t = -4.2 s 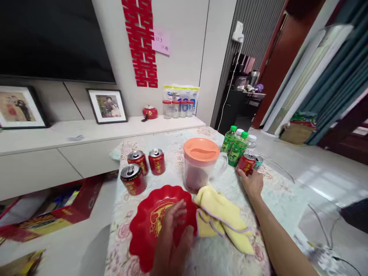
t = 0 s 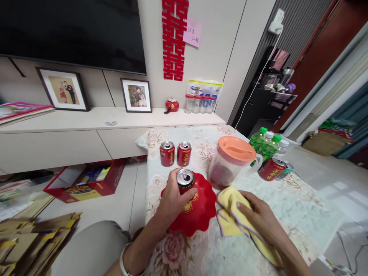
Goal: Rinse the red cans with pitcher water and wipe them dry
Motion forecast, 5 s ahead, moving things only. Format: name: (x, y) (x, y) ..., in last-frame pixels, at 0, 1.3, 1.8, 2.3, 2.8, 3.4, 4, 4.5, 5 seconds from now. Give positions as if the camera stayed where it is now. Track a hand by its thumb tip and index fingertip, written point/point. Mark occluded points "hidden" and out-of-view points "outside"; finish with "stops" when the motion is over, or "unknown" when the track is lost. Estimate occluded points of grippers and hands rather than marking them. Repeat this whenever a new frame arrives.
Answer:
clear pitcher with orange lid: (231, 163) (234, 168) (228, 172) stops
right hand: (237, 201)/(235, 194) (257, 153)/(261, 162) (242, 156)/(248, 162) (238, 156)/(248, 165) (233, 158)/(250, 164) (234, 158)/(250, 166) (233, 158)/(251, 166) (232, 158)/(250, 165) (231, 157)/(248, 163)

